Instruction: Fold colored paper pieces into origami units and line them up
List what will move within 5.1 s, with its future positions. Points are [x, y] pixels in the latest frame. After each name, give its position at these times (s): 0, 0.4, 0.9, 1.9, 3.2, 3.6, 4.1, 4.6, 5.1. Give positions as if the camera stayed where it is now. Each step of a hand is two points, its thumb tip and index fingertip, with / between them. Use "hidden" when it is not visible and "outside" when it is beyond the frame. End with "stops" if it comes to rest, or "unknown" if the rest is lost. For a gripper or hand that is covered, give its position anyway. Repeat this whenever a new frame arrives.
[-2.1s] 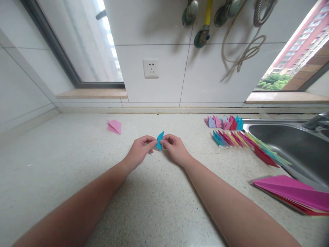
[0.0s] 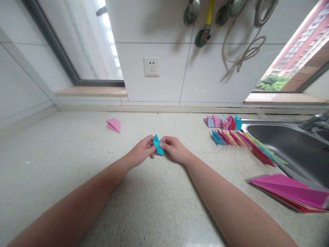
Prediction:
blue folded paper boat: [158, 145] [158, 148] [158, 144] [160, 139] [158, 142] [159, 140] [159, 142] [158, 142] [160, 139]
left hand: [160, 147]/[158, 146] [157, 148]/[153, 147] [157, 142]/[156, 147] [159, 145]/[157, 141] [159, 148]/[158, 149] [158, 144]/[160, 144] [159, 147]/[160, 146] [156, 141]/[159, 142] [156, 140]/[156, 140]
right hand: [159, 145]/[160, 147] [158, 145]/[160, 148] [159, 144]/[161, 145] [161, 138]/[163, 141] [160, 142]/[162, 145] [161, 139]/[163, 142] [160, 142]/[162, 144] stops

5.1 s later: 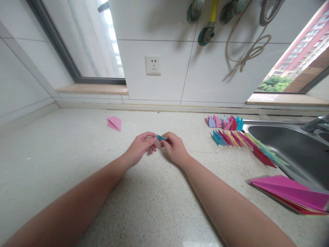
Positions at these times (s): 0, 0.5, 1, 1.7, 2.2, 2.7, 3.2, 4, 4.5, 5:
blue folded paper boat: [161, 138] [159, 141] [161, 135] [160, 137] [160, 139] [162, 136] [158, 139] [155, 133] stops
left hand: [157, 139]/[157, 139] [157, 139]/[156, 140] [155, 137]/[156, 137] [160, 145]/[159, 143] [160, 147]/[159, 146] [156, 139]/[155, 140] [157, 140]/[155, 145] [151, 136]/[152, 127] [152, 135]/[154, 133] [149, 132]/[150, 128]
right hand: [162, 141]/[161, 144] [161, 142]/[160, 144] [162, 138]/[163, 139] [162, 138]/[163, 139] [161, 139]/[162, 141] [163, 136]/[164, 139] [160, 139]/[160, 142] [165, 136]/[164, 135] stops

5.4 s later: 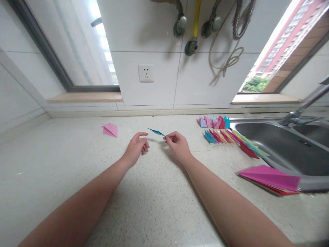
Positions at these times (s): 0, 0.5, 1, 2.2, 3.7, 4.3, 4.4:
blue folded paper boat: [157, 132] [214, 131] [264, 158] [253, 155] stops
left hand: [150, 139]/[150, 135] [152, 144]/[154, 143] [154, 148]/[155, 146] [154, 148]/[156, 147] [156, 147]/[158, 146] [146, 142]/[148, 141] [133, 131]/[135, 128]
right hand: [168, 138]/[168, 138] [226, 141]/[225, 141] [280, 167]/[282, 169] [268, 161]/[272, 159] [166, 155]/[164, 149] [168, 151]/[164, 150] [168, 151]/[164, 150]

